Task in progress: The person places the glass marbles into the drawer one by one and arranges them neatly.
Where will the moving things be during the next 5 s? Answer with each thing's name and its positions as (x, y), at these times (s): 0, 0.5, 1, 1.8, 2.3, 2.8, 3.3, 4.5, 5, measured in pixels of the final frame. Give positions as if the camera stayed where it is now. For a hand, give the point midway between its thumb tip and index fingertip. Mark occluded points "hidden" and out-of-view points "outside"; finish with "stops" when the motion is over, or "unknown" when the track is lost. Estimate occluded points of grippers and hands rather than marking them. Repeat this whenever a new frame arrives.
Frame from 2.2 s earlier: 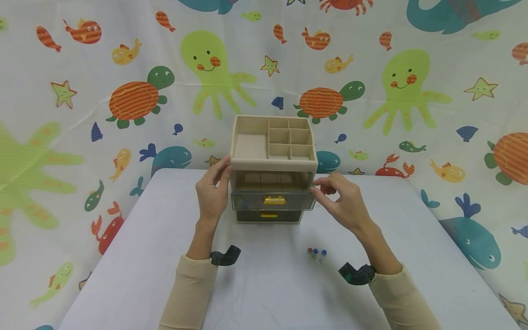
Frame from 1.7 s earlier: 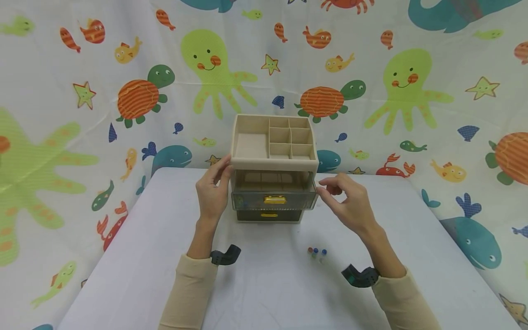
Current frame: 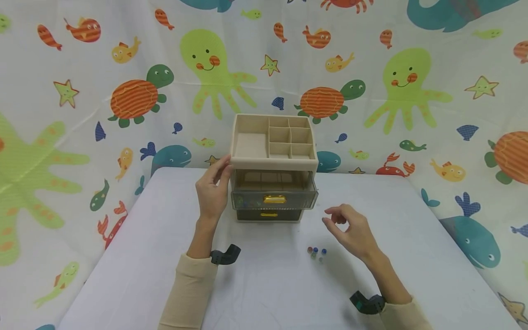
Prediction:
blue glass marble: (324, 251) (324, 251) (324, 251) (324, 251) (324, 250) (324, 248) (325, 251) (327, 243) (327, 237)
right hand: (321, 219) (324, 225) (323, 233) (322, 244) (320, 249) (319, 252) (320, 256) (321, 247) (322, 239)

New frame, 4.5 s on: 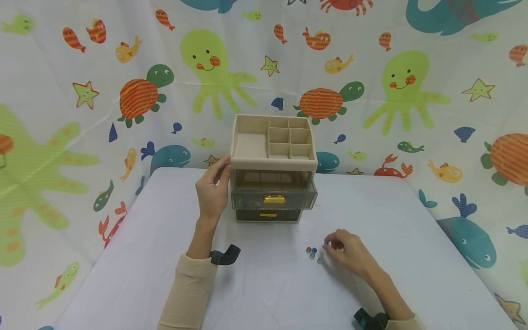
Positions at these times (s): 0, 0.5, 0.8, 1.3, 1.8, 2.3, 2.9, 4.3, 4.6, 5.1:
blue glass marble: (327, 243) (327, 236) (328, 231) (326, 223) (321, 216) (318, 203) (315, 186) hidden hidden hidden
right hand: (320, 247) (321, 239) (322, 234) (320, 227) (315, 221) (312, 207) (309, 190) (304, 188) (309, 186) (318, 188)

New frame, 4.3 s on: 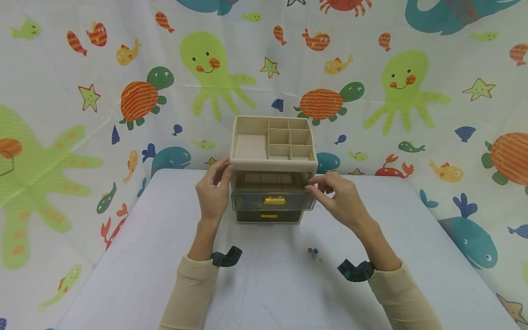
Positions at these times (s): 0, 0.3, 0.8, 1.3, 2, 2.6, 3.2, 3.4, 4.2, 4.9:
right hand: (305, 189) (310, 186) (319, 188) (325, 194) (322, 210) (319, 223) (316, 232) (315, 234) (313, 244) (316, 253)

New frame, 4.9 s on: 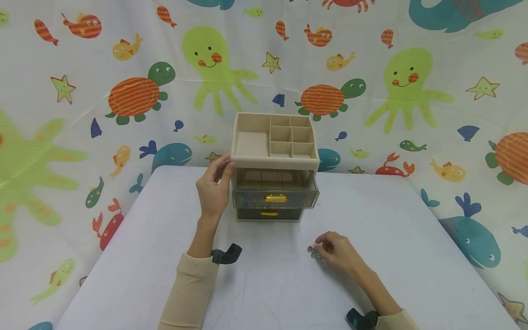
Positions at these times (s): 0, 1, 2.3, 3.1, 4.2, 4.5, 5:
blue glass marble: hidden (316, 248) (324, 237) (330, 224) (328, 197) (322, 187) (316, 186)
right hand: (312, 248) (312, 251) (320, 238) (325, 226) (325, 199) (318, 191) (311, 190)

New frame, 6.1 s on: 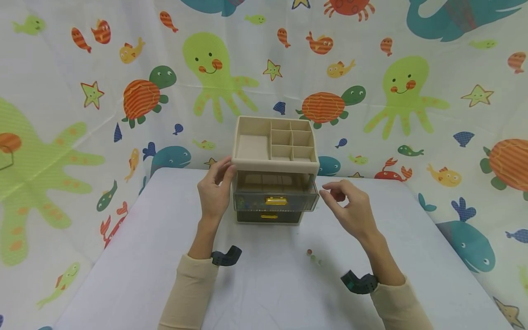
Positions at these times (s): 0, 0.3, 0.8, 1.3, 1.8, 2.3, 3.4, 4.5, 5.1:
red glass marble: (309, 252) (309, 252) (309, 252) (309, 252) (309, 252) (309, 252) (309, 252) (311, 249) (316, 241)
right hand: (319, 192) (322, 194) (324, 201) (320, 212) (314, 223) (309, 234) (306, 249) (306, 251) (311, 244)

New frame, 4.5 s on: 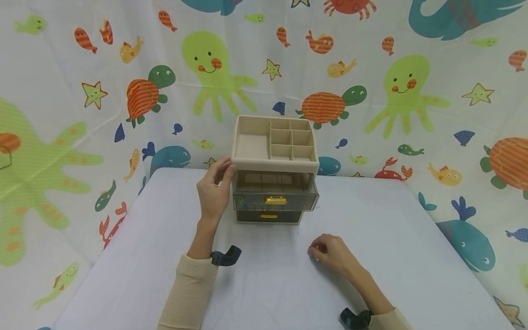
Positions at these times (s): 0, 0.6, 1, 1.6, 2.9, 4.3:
red glass marble: (311, 249) (316, 241) (318, 238) (318, 233) (316, 213) (314, 188)
right hand: (307, 251) (311, 244) (313, 240) (314, 237) (313, 217) (310, 192)

